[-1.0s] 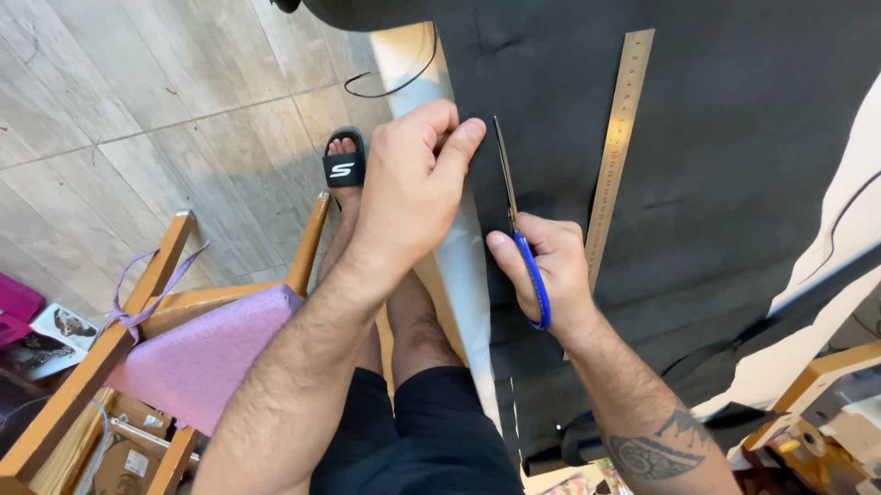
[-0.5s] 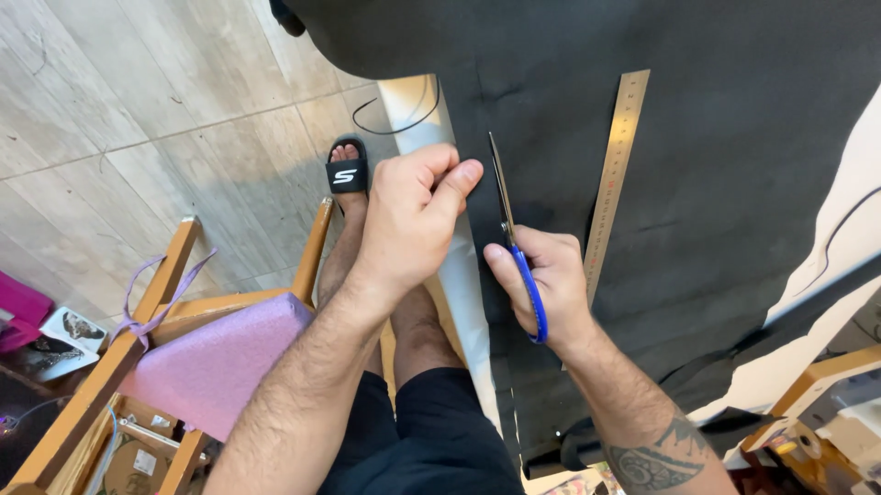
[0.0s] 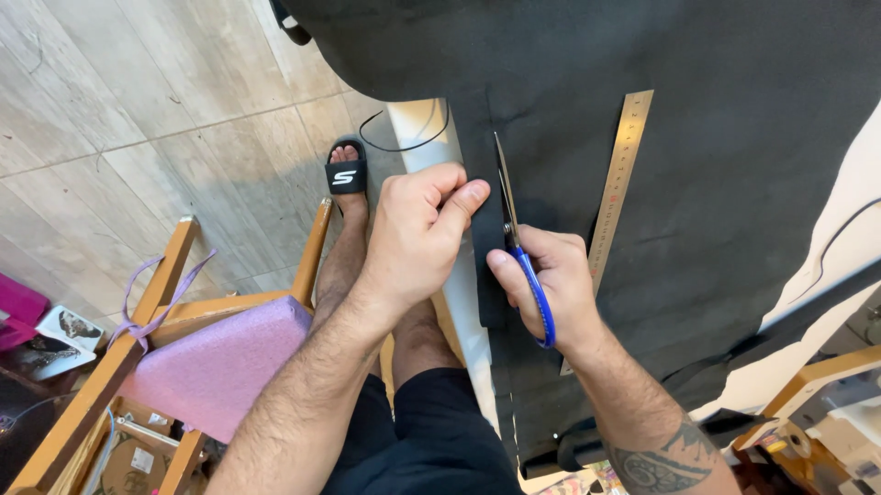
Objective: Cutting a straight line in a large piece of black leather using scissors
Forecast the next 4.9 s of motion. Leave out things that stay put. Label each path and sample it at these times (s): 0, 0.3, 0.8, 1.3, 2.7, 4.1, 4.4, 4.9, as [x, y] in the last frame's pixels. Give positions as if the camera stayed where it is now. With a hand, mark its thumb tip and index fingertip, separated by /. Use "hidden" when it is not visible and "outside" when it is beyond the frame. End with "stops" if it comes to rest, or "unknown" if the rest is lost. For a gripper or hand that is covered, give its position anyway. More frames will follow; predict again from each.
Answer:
blue-handled scissors: [513, 245] [514, 245] [519, 248] [520, 249] [515, 216] [393, 323] [340, 252] [333, 145]
narrow black leather strip: [490, 296] [487, 291] [486, 289] [487, 287] [481, 288] [506, 270] stops
left hand: [476, 177]/[464, 223] [474, 176]/[461, 225] [472, 178]/[460, 224] [475, 180]/[463, 225] [476, 186]/[464, 224] [408, 49]/[413, 67] [475, 1]/[453, 53] [501, 33]/[452, 56]
right hand: [494, 247]/[511, 284] [496, 244]/[511, 275] [501, 263]/[492, 273] [501, 265]/[496, 279] [495, 221]/[513, 272] [375, 334]/[354, 321] [312, 258]/[299, 240] [313, 108]/[296, 136]

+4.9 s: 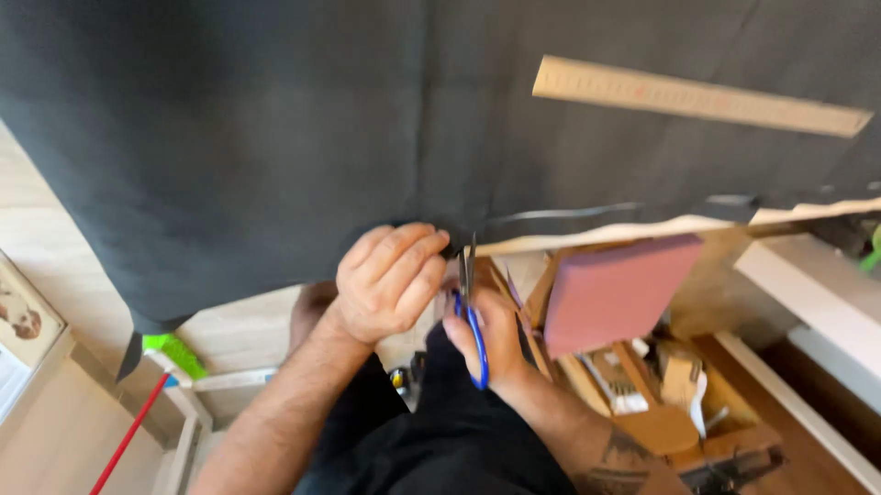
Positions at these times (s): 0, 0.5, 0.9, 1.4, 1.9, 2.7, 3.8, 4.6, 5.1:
blue-handled scissors: [465, 298] [465, 300] [467, 301] [466, 296] [469, 294] [464, 284] [498, 358] [637, 314] [651, 304]
narrow black leather strip: [647, 213] [647, 213] [647, 213] [647, 213] [647, 213] [647, 213] [647, 213] [647, 213] [653, 161]
left hand: [441, 271]/[443, 268] [440, 291]/[441, 274] [442, 299]/[448, 285] [445, 300]/[452, 289] [443, 304]/[455, 290] [447, 294]/[455, 286] [488, 302]/[498, 280] [504, 201]/[500, 185] [555, 140]/[560, 122]
right hand: [443, 310]/[453, 310] [440, 301]/[456, 313] [441, 307]/[461, 319] [443, 301]/[460, 320] [453, 307]/[461, 321] [442, 292]/[450, 315] [487, 368]/[511, 349] [626, 329]/[649, 326] [621, 277]/[626, 272]

